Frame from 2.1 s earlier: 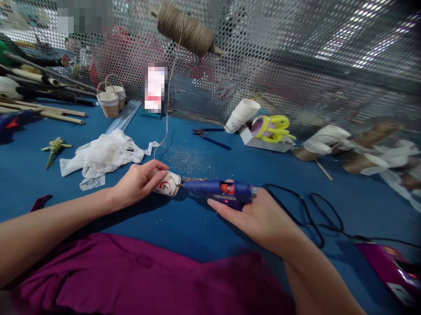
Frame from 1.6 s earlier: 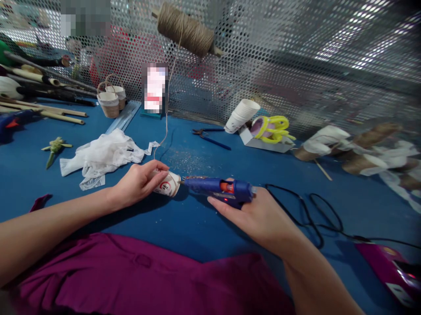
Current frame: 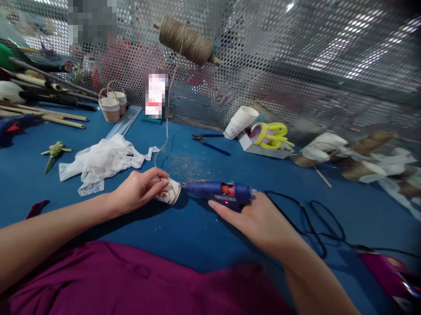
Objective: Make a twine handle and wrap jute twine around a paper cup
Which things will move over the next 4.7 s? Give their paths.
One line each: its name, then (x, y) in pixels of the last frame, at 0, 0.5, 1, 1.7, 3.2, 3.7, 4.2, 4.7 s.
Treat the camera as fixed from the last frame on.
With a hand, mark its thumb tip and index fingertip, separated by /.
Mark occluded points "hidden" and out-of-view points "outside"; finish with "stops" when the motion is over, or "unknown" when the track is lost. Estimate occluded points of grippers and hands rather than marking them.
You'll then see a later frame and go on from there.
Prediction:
right hand: (210, 200)/(207, 198) (210, 198)/(213, 205) (210, 198)/(211, 204) (210, 202)/(214, 210) (210, 203)/(210, 203) (209, 208)/(207, 206) (211, 200)/(213, 205) (211, 200)/(212, 204)

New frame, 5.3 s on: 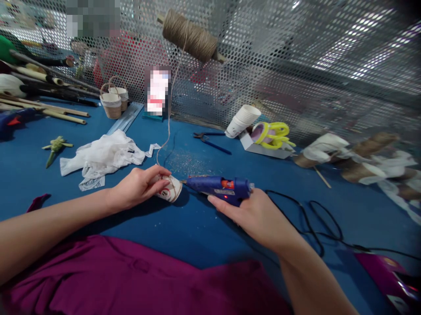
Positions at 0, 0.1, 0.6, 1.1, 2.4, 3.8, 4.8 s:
blue hot glue gun: (222, 187) (222, 187) (224, 190) (224, 197) hidden (234, 171) (234, 171)
white printed paper cup: (168, 188) (169, 188) (168, 187) (168, 187) (169, 189) (176, 209) (175, 206)
jute twine strand: (169, 129) (169, 129) (169, 129) (169, 129) (169, 129) (169, 129) (192, 134)
left hand: (165, 179)/(167, 176) (165, 180)/(167, 176) (165, 180)/(168, 176) (165, 179)/(167, 175) (166, 181)/(168, 176) (176, 232)/(188, 222) (175, 202)/(180, 194)
right hand: (210, 195)/(210, 197) (210, 196)/(210, 198) (211, 199)/(213, 203) (209, 207)/(207, 206) unknown

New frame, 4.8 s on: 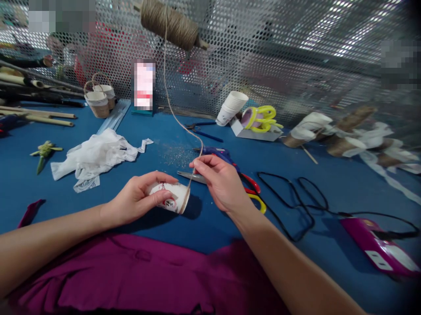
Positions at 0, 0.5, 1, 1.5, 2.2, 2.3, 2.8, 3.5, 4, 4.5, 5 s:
white printed paper cup: (171, 196) (171, 194) (171, 192) (170, 192) (166, 191) (165, 191) (165, 192) (167, 180) (167, 181) (167, 189) (169, 194)
jute twine strand: (180, 124) (178, 124) (179, 124) (177, 124) (177, 124) (176, 124) (175, 125) (169, 124) stops
left hand: (171, 192)/(175, 184) (169, 199)/(175, 191) (170, 201)/(174, 193) (169, 200)/(175, 194) (166, 189)/(170, 184) (166, 187)/(169, 182) (167, 187)/(170, 183) (170, 199)/(174, 187) (167, 191)/(171, 164) (168, 188)/(177, 176) (171, 197)/(179, 185)
right hand: (194, 161)/(195, 162) (189, 166)/(190, 166) (191, 165)/(192, 165) (187, 169)/(188, 170) (180, 175)/(182, 176) (180, 174)/(182, 176) (180, 175)/(181, 177) (187, 179)/(186, 183) (185, 185)/(188, 187) (191, 180)/(175, 175) (185, 180)/(169, 170)

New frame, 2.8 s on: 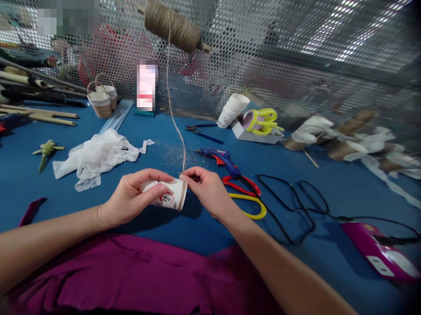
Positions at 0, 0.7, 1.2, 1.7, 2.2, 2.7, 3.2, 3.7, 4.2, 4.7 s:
blue hot glue gun: (224, 158) (224, 158) (224, 158) (224, 158) (224, 158) (222, 157) (232, 151) (219, 171) (214, 177) (214, 178)
white printed paper cup: (166, 192) (168, 181) (168, 182) (167, 189) (169, 194) (169, 189) (164, 181) (161, 177) stops
jute twine strand: (176, 126) (170, 125) (172, 125) (170, 126) (171, 127) (161, 124) stops
left hand: (168, 188)/(171, 183) (171, 200)/(174, 188) (168, 192)/(172, 164) (169, 189)/(178, 177) (171, 197)/(180, 186) (167, 191)/(174, 183) (163, 183)/(170, 178) (159, 175)/(166, 170) stops
right hand: (180, 176)/(181, 178) (187, 180)/(187, 184) (186, 186)/(188, 188) (192, 181)/(176, 176) (186, 181)/(170, 171) (224, 161)/(226, 156) (224, 165)/(228, 163) (207, 187)/(213, 191) (203, 190)/(207, 194) (203, 191)/(227, 208)

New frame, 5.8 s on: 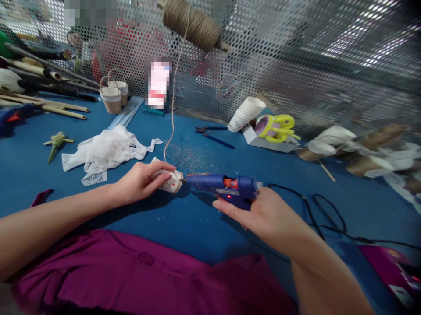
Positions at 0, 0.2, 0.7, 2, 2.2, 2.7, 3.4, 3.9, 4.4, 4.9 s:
right hand: (213, 199)/(217, 205) (213, 198)/(220, 209) (215, 199)/(220, 208) (214, 191)/(221, 204) (213, 190)/(229, 210) (215, 195)/(240, 218) (214, 199)/(214, 201) (214, 196)/(216, 203) (213, 196)/(224, 211) (214, 201)/(231, 218)

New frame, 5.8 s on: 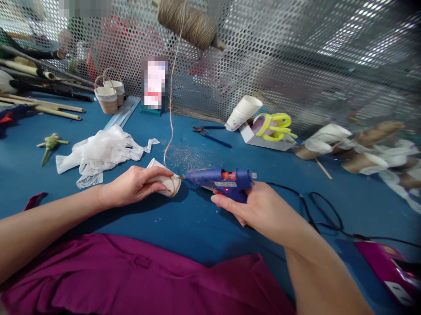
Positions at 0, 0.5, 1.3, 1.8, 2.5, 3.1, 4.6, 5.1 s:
blue hot glue gun: (224, 180) (223, 181) (224, 187) (225, 183) (225, 168) (229, 161) (235, 165) (235, 165)
white printed paper cup: (165, 179) (165, 179) (165, 179) (165, 179) (165, 179) (173, 196) (177, 204) (177, 204)
jute twine strand: (172, 124) (172, 124) (172, 124) (172, 124) (172, 124) (172, 124) (203, 126) (200, 125)
left hand: (165, 184)/(172, 176) (166, 184)/(172, 175) (164, 182)/(170, 172) (164, 184)/(171, 174) (163, 183)/(171, 174) (173, 209)/(182, 195) (178, 209)/(185, 199) (177, 211)/(183, 202)
right hand: (211, 194)/(234, 213) (211, 194)/(234, 215) (209, 203)/(230, 222) (210, 199)/(242, 222) (213, 179)/(222, 184) (227, 161)/(231, 164) (192, 179)/(193, 180) (190, 182)/(190, 182)

